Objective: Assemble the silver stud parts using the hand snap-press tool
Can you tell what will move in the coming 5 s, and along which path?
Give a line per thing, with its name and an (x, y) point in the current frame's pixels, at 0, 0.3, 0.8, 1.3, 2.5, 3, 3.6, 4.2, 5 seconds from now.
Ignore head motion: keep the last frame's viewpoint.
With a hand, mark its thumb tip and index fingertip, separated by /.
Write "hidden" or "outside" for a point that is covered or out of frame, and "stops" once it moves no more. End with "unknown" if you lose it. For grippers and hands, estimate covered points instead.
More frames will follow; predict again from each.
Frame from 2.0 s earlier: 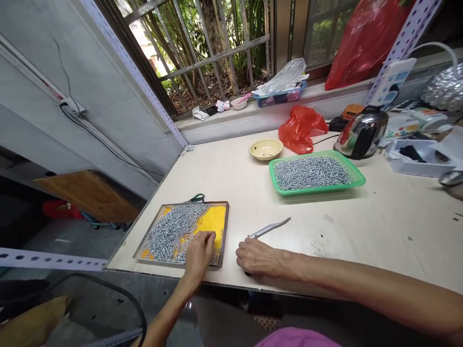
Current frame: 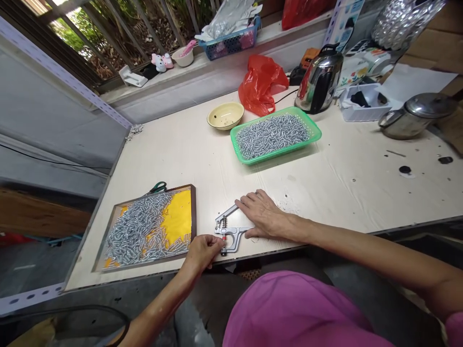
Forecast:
silver hand snap-press tool: (233, 229) (233, 228) (242, 227) (245, 222) (229, 216) (229, 231) (229, 231) (232, 225) (233, 225)
left hand: (228, 240)/(224, 249) (222, 236)/(220, 239) (243, 231)/(242, 210) (245, 225)/(241, 214) (266, 251)/(263, 228) (162, 213)/(165, 214) (167, 214)/(168, 219) (223, 229)/(220, 235) (229, 233)/(223, 244)
right hand: (246, 236)/(237, 205) (245, 232)/(239, 215) (251, 230)/(250, 215) (249, 223)/(251, 215) (211, 243)/(208, 250) (268, 147)/(265, 140) (258, 212)/(254, 216) (253, 228)/(254, 230) (254, 227)/(254, 227)

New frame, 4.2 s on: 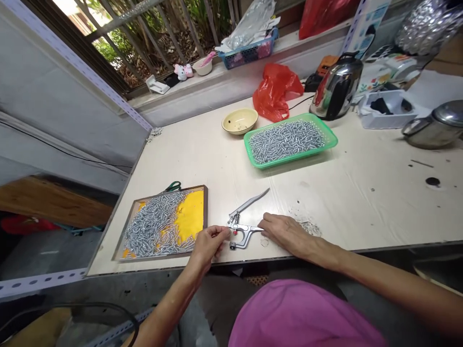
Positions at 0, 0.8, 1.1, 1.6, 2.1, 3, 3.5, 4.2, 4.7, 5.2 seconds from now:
silver hand snap-press tool: (243, 227) (244, 226) (244, 226) (244, 225) (245, 225) (256, 220) (255, 219) (241, 220) (238, 227) (240, 217)
left hand: (234, 229)/(230, 235) (239, 234)/(233, 244) (239, 233)/(234, 243) (239, 233)/(233, 243) (237, 234)/(232, 246) (257, 226)/(258, 212) (260, 221)/(255, 217) (262, 233)/(266, 218) (276, 248)/(277, 230) (273, 254)/(277, 237)
right hand: (264, 230)/(264, 233) (265, 230)/(264, 230) (263, 239)/(251, 203) (259, 234)/(252, 201) (262, 231)/(257, 211) (265, 226)/(262, 215) (262, 216)/(262, 217) (263, 209)/(261, 206) (246, 213)/(246, 215) (215, 234)/(216, 236)

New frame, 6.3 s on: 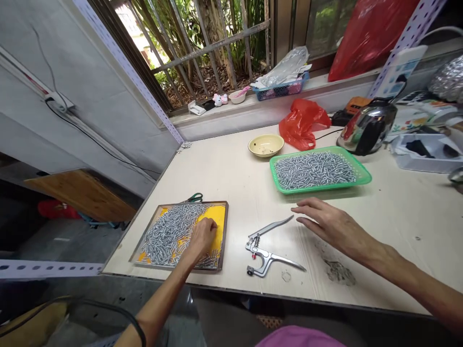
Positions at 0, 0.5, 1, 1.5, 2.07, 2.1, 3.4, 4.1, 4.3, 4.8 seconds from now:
silver hand snap-press tool: (264, 253) (264, 253) (265, 250) (267, 250) (266, 250) (267, 250) (278, 244) (276, 240) (260, 238) (259, 250)
left hand: (212, 227)/(217, 229) (212, 228)/(214, 233) (233, 234)/(231, 235) (260, 255)/(252, 263) (263, 259)/(250, 268) (263, 259)/(250, 268) (278, 253)/(280, 231) (280, 245)/(276, 228) (283, 254)/(284, 235) (310, 287)/(302, 256)
right hand: (302, 218)/(293, 211) (293, 247)/(283, 246) (294, 261)/(291, 263) (293, 260)/(295, 264) (290, 265)/(284, 248) (288, 266)/(281, 242) (286, 254)/(285, 235) (283, 244)/(282, 231) (285, 231)/(282, 226) (265, 235)/(263, 235)

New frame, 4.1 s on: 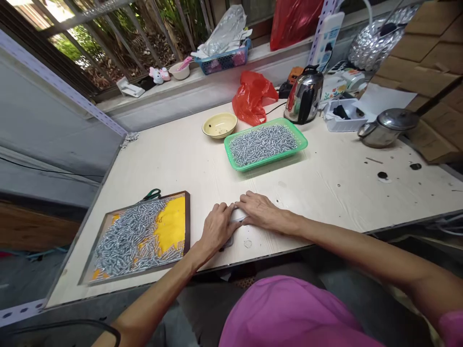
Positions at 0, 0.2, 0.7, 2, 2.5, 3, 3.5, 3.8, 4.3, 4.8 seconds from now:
silver hand snap-press tool: (236, 220) (221, 222) (221, 233) (223, 235) (222, 231) (226, 230) (226, 230) (226, 231) (225, 230) (236, 225)
left hand: (240, 222)/(235, 208) (243, 230)/(241, 213) (265, 250)/(258, 227) (155, 225)/(157, 230) (183, 222)/(183, 226) (220, 235)/(213, 247) (223, 242)/(216, 250) (223, 243)/(216, 251) (222, 241)/(215, 252) (236, 233)/(238, 216)
right hand: (242, 221)/(240, 210) (242, 209)/(240, 205) (225, 218)/(224, 219) (252, 187)/(251, 185) (247, 221)/(247, 225) (251, 229)/(251, 234) (251, 229)/(252, 235) (247, 237)/(236, 208) (245, 231)/(240, 212) (245, 232)/(242, 217)

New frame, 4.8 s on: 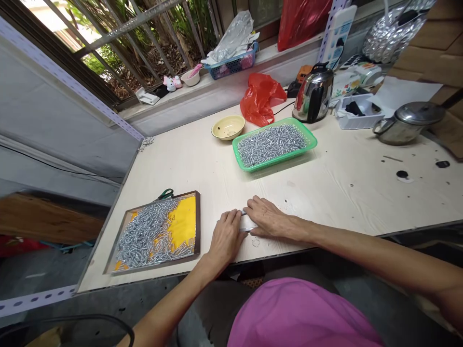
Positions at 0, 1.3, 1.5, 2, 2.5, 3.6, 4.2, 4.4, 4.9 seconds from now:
silver hand snap-press tool: (245, 224) (230, 232) (230, 235) (229, 228) (227, 245) (232, 238) (234, 236) (233, 233) (233, 238)
left hand: (244, 231)/(246, 215) (263, 248)/(264, 231) (271, 254)/(267, 232) (282, 295)/(284, 279) (157, 226)/(160, 231) (216, 237)/(216, 241) (225, 245)/(223, 253) (227, 245)/(223, 256) (234, 251)/(227, 259)
right hand: (253, 230)/(250, 216) (252, 209)/(250, 209) (246, 203)/(246, 203) (221, 252)/(223, 254) (242, 177)/(238, 174) (249, 237)/(252, 236) (252, 239)/(252, 239) (250, 235)/(251, 235) (255, 244)/(236, 213)

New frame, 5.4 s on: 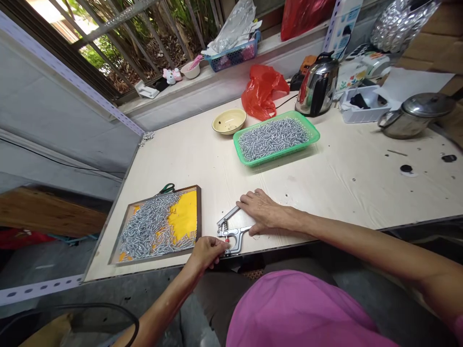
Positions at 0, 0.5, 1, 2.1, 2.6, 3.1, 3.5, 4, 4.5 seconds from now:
silver hand snap-press tool: (233, 231) (233, 230) (242, 223) (225, 227) (224, 237) (227, 234) stops
left hand: (233, 243)/(225, 252) (225, 235)/(222, 239) (243, 230)/(240, 207) (258, 238)/(257, 221) (264, 247)/(264, 232) (223, 233)/(228, 223) (171, 203)/(172, 213) (174, 207)/(176, 214) (180, 219)/(182, 220)
right hand: (251, 235)/(243, 211) (251, 231)/(246, 217) (256, 231)/(247, 208) (249, 204)/(249, 204) (222, 237)/(226, 237) (212, 197)/(211, 203) (259, 152)/(260, 147) (256, 194)/(253, 193) (252, 221)/(251, 227)

